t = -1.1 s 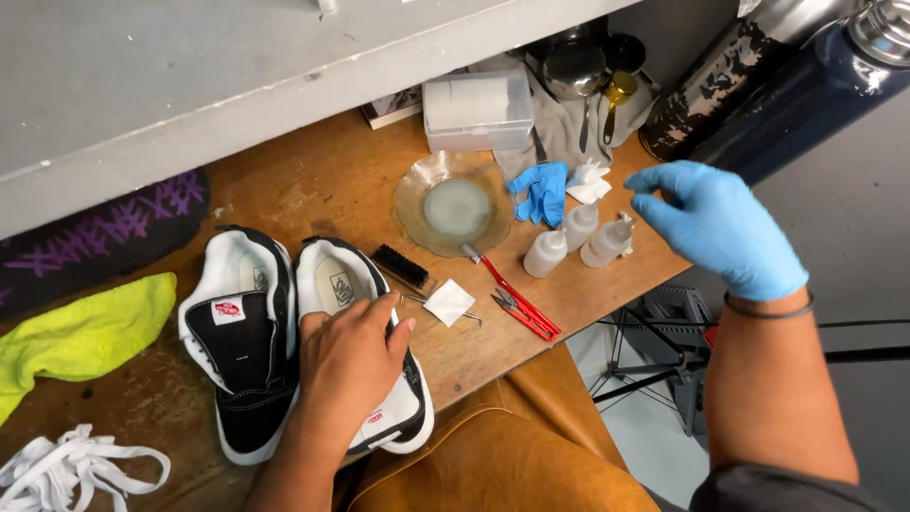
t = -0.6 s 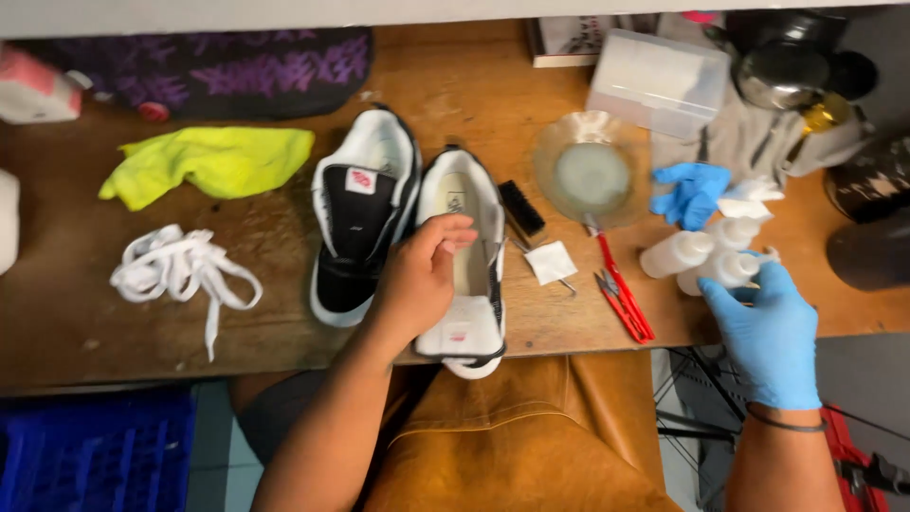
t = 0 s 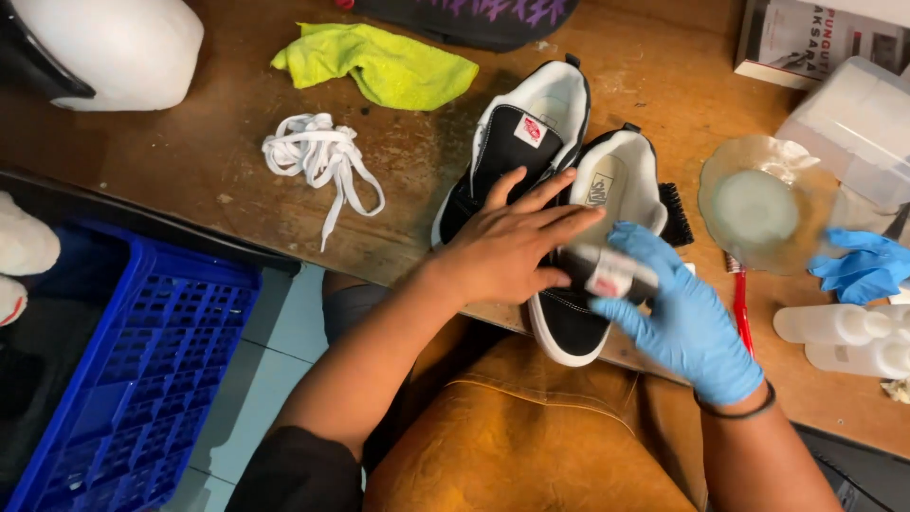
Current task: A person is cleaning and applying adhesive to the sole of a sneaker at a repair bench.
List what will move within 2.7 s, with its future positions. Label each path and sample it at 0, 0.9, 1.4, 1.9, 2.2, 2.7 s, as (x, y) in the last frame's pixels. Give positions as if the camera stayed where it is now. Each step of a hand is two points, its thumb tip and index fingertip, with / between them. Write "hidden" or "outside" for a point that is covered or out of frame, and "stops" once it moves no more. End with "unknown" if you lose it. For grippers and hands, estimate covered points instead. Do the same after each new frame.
white shoelace: (320, 156) (342, 188) (538, 258) (524, 238) (563, 284) (526, 175)
white shoelace: hidden hidden (376, 245) (340, 212) (347, 228) (347, 228)
left hand: (562, 283)/(599, 211) (493, 262)/(500, 266) (417, 233)/(428, 217) (364, 150)/(340, 85) (498, 202)/(525, 185) (354, 111)/(363, 88)
right hand: (599, 312)/(619, 241) (572, 301)/(593, 233) (692, 307)/(685, 318) (825, 267)/(797, 269) (535, 275)/(525, 237) (728, 233)/(719, 208)

